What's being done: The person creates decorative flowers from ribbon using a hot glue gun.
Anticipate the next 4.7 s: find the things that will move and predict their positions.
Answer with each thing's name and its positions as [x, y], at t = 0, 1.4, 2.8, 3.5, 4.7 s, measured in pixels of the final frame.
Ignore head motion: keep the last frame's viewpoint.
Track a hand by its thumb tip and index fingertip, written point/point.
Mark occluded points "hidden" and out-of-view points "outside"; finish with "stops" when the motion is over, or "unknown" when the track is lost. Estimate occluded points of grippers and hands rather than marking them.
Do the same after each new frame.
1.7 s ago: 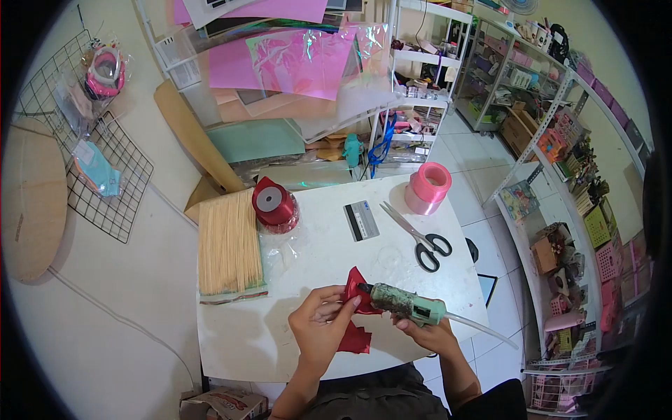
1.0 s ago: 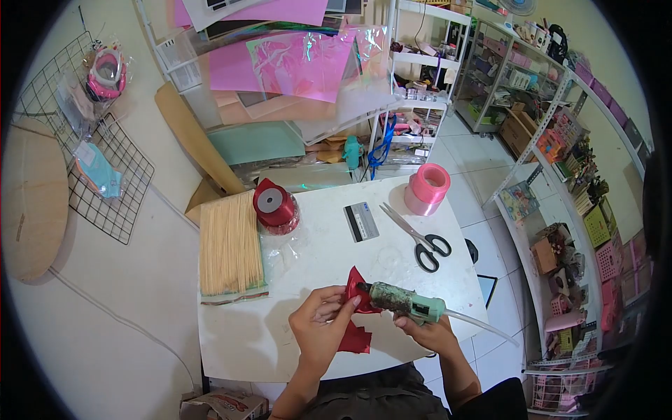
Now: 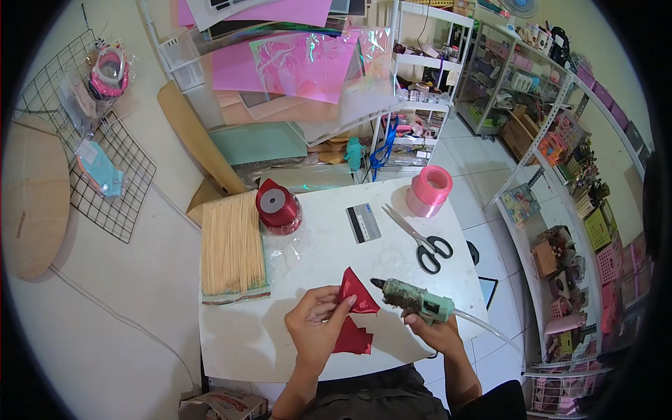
mint green hot glue gun: [418, 300] [413, 302] [374, 279] stops
folded red ribbon petal: [356, 294] [350, 295] [366, 299] [352, 307] [353, 311]
left hand: [350, 297]/[337, 289] [343, 298]/[328, 289] [367, 302]/[361, 288] [354, 314]/[353, 296] [361, 329]/[354, 286]
right hand: [400, 318]/[404, 311] [396, 318]/[405, 306] [384, 325]/[387, 318] [373, 320]/[377, 315] [369, 322]/[376, 304]

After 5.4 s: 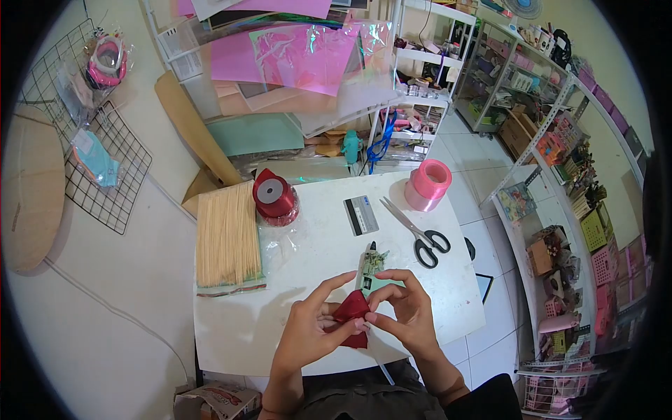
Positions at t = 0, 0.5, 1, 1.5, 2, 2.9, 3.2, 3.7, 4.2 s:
folded red ribbon petal: [353, 308] [353, 309] [354, 309] [357, 300] [358, 294] [358, 296] [364, 304] [374, 326] [367, 295]
left hand: [361, 321]/[352, 276] [361, 323]/[354, 276] [361, 325]/[353, 279] [359, 316]/[337, 266] [361, 315]/[342, 265] [361, 315]/[341, 267] [362, 330]/[359, 277] [356, 341]/[382, 294] [354, 302]/[349, 287]
right hand: [366, 319]/[379, 275] [365, 321]/[375, 275] [364, 324]/[375, 272] [364, 315]/[381, 268] [373, 310]/[393, 259] [365, 312]/[384, 263] [390, 306]/[402, 255] [395, 335]/[391, 332] [389, 322]/[381, 314]

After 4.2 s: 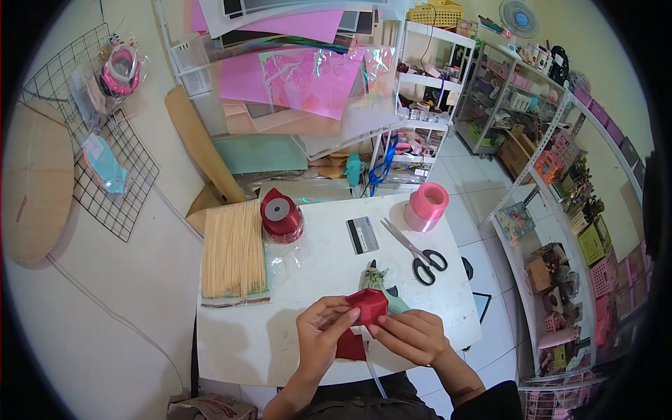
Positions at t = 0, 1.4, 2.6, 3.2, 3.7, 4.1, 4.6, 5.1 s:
left hand: [355, 313]/[350, 299] [361, 307]/[355, 297] [367, 322]/[353, 287] [368, 321]/[349, 284] [372, 320]/[367, 318] [366, 315]/[360, 316] [365, 320]/[359, 318] [348, 317]/[343, 317]
right hand: [387, 332]/[380, 323] [376, 322]/[385, 314] [376, 317]/[395, 301] [379, 317]/[403, 298] [379, 317]/[408, 295] [372, 317]/[403, 278] [372, 315]/[400, 277] [370, 323]/[382, 279]

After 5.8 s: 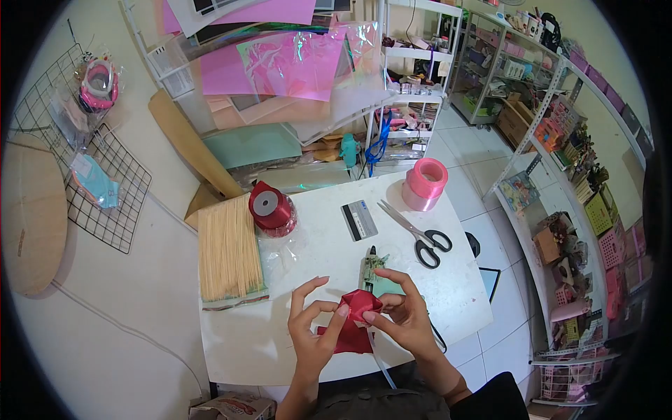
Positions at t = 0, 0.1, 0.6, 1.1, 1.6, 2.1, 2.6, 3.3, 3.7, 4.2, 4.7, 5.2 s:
mint green hot glue gun: [375, 278] [375, 278] [375, 278] [375, 278] [375, 278] [375, 278] [375, 278] [376, 282] [415, 274] [444, 270] [435, 275] [431, 282]
folded red ribbon petal: [360, 307] [358, 305] [361, 301] [357, 303] [287, 305] [323, 300] [323, 300] [290, 296] stops
rectangular red ribbon piece: hidden hidden hidden hidden [338, 337] [338, 337] [338, 337] [338, 337] [346, 333] [330, 317] [371, 313] [342, 299]
left hand: [346, 309]/[341, 309] [344, 308]/[340, 310] [347, 313]/[344, 312] [347, 308]/[343, 313] [284, 311]/[276, 317] [298, 328]/[286, 318] [205, 337]/[177, 331] [293, 302]/[291, 286] [357, 339]/[338, 324] [329, 319]/[322, 307] [369, 311]/[361, 296] [341, 308]/[342, 286]
right hand: [367, 315]/[378, 270] [370, 314]/[380, 269] [369, 306]/[386, 268] [366, 309]/[381, 269] [409, 313]/[417, 278] [398, 303]/[395, 270] [402, 297]/[392, 275] [395, 300]/[396, 273] [417, 298]/[422, 271] [428, 292]/[431, 274] [393, 309]/[406, 283] [416, 298]/[406, 286]

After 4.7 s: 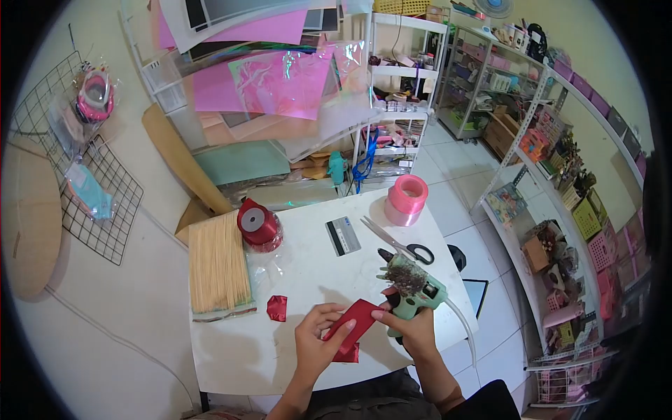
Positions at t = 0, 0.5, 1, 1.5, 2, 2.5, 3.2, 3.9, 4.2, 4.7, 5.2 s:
mint green hot glue gun: [414, 286] [410, 292] [392, 312] [390, 314] [391, 313] [392, 312] [391, 320] [387, 324] [388, 324] [389, 324] [373, 299]
rectangular red ribbon piece: [353, 323] [325, 309] [326, 311] [325, 313] [326, 314] [324, 314] [322, 285] [322, 289] [322, 289] [322, 289] [314, 282]
left hand: [351, 321]/[343, 307] [324, 318]/[324, 297] [323, 321]/[323, 299] [323, 322]/[321, 300] [323, 322]/[322, 302] [323, 321]/[322, 301] [324, 305]/[311, 277] [325, 310]/[310, 284] unknown
right hand: [374, 319]/[387, 295] [396, 308]/[386, 297] [375, 329]/[374, 317] [373, 331]/[373, 327] [372, 330]/[373, 328] [373, 328]/[374, 327] [375, 336]/[375, 324] [369, 342]/[373, 334] [370, 343]/[374, 334] [371, 341]/[377, 332] [380, 317]/[384, 295]

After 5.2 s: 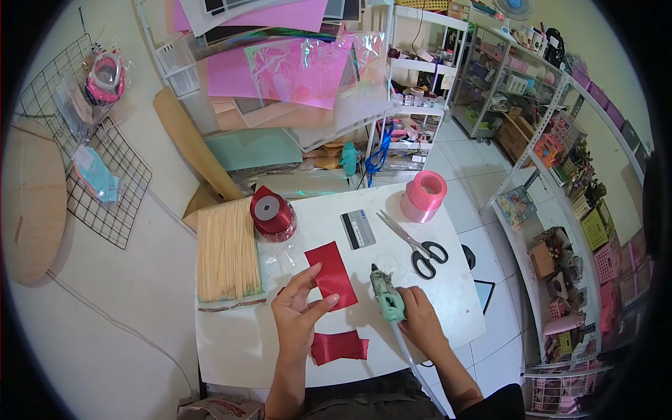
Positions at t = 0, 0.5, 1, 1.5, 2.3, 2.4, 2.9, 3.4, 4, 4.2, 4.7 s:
mint green hot glue gun: [387, 296] [381, 284] [389, 283] stops
rectangular red ribbon piece: [331, 276] [335, 282] [372, 316] [372, 316] [372, 312] [372, 309] stops
left hand: [337, 298]/[319, 265] [335, 306]/[323, 270] [363, 338]/[364, 299] [357, 338]/[365, 304] [370, 345]/[369, 304] [372, 340]/[368, 301] [372, 334]/[369, 298] unknown
right hand: [392, 314]/[398, 293] [395, 303]/[395, 276] [388, 345]/[383, 338] [384, 337]/[380, 330] [378, 330]/[380, 324] [378, 329]/[379, 323] [379, 329]/[380, 323] [377, 330]/[379, 323] [376, 332]/[401, 325] [376, 332]/[401, 328] [376, 334]/[405, 330]

